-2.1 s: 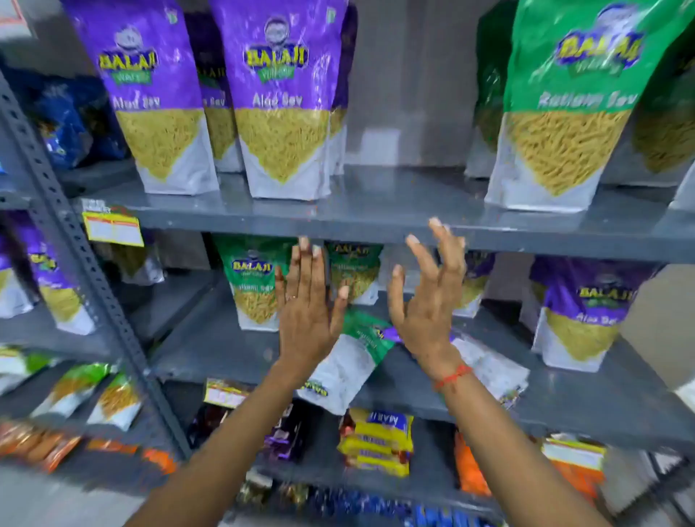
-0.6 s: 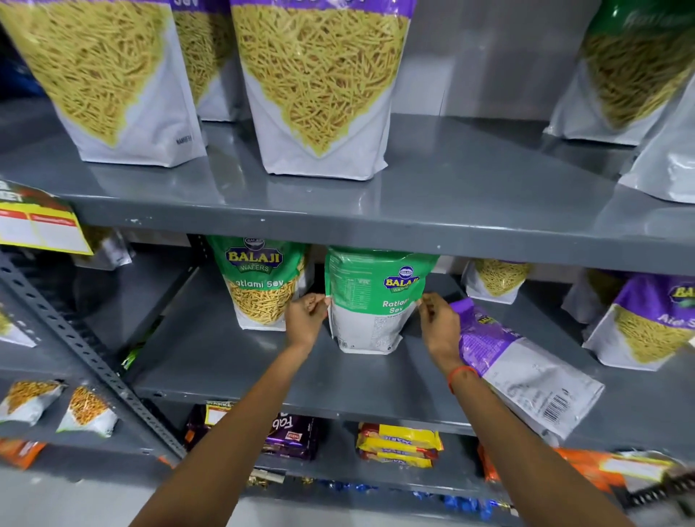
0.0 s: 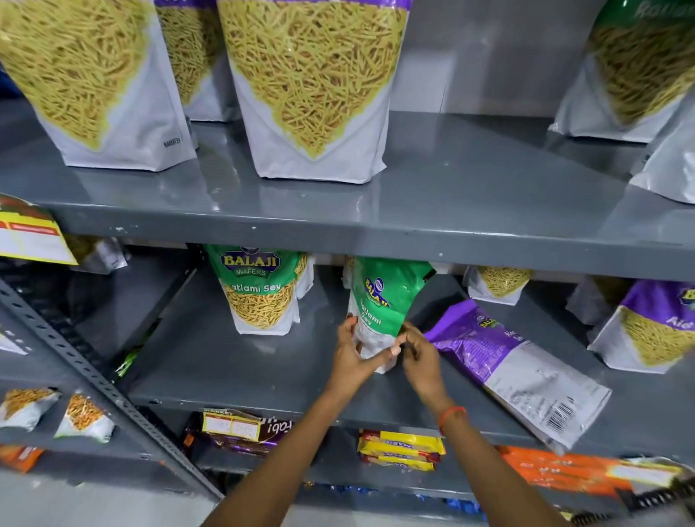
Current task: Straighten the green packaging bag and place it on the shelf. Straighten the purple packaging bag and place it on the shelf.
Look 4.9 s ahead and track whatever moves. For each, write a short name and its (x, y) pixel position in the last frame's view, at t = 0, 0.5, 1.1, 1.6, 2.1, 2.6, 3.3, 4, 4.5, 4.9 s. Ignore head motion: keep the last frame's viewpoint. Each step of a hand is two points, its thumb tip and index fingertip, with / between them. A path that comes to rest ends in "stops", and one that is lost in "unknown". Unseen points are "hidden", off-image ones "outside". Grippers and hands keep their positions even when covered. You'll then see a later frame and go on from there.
purple Balaji Aloo Sev bag: (519, 372) (519, 372) (519, 372) (498, 366) (508, 339) (522, 314) (527, 317) (522, 317) (543, 304) (543, 304)
left hand: (399, 352)/(362, 319) (370, 328)/(350, 300) (364, 315)/(322, 285) (499, 382)/(490, 393) (501, 368)/(511, 371) (501, 325)/(502, 327) (561, 351)/(508, 329) (508, 329)/(500, 316) (652, 359)/(595, 315) (659, 362)/(630, 337)
right hand: (405, 353)/(391, 345) (408, 327)/(419, 290) (409, 318)/(426, 290) (525, 346)/(523, 345) (573, 344)/(559, 341) (572, 332)/(564, 329) (562, 375)/(567, 376) (539, 350)/(552, 325) (659, 359)/(680, 336) (686, 356)/(675, 328)

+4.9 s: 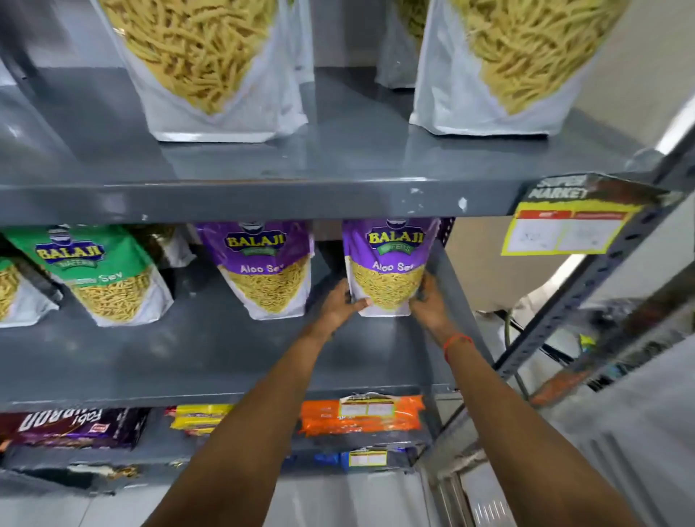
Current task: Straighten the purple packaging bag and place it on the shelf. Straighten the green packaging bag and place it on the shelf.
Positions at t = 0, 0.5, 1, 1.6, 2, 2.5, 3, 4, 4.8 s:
green Balaji Ratlami Sev bag: (96, 272) (96, 272) (96, 272) (96, 272) (96, 272) (96, 272) (96, 272) (83, 305) (19, 324)
purple Balaji Aloo Sev bag: (262, 265) (262, 265) (262, 265) (262, 265) (264, 283) (265, 311) stops
purple Balaji Aloo Sev bag: (389, 264) (415, 301) (421, 303) (424, 309) stops
left hand: (372, 305)/(362, 285) (393, 365)/(381, 345) (392, 367)/(371, 335) (267, 305)/(227, 287) (255, 342)/(245, 327) (252, 379)/(242, 353) (141, 337)/(111, 303) (50, 361)/(55, 354) outside
right hand: (401, 297)/(409, 272) (432, 348)/(439, 324) (452, 355)/(468, 328) (303, 309)/(326, 275) (296, 332)/(297, 309) (304, 369)/(303, 339) (155, 343)/(139, 314) (100, 358)/(124, 325) outside

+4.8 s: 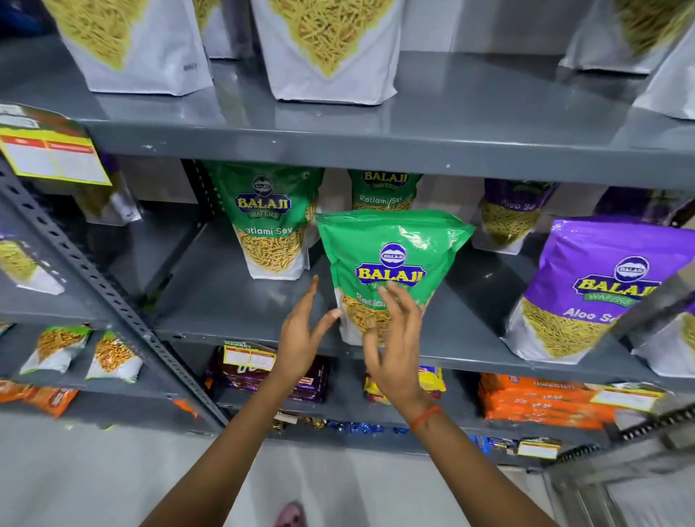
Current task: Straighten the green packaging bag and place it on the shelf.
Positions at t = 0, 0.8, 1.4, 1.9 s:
green Balaji Ratlami Sev bag: (266, 217) (273, 227) (254, 256) (242, 259)
left hand: (338, 309)/(317, 275) (256, 264)/(253, 257) (236, 312)/(235, 298) (234, 328)/(229, 327)
right hand: (377, 323)/(382, 283) (290, 269)/(301, 246) (270, 318)/(284, 292) (274, 328)/(293, 298)

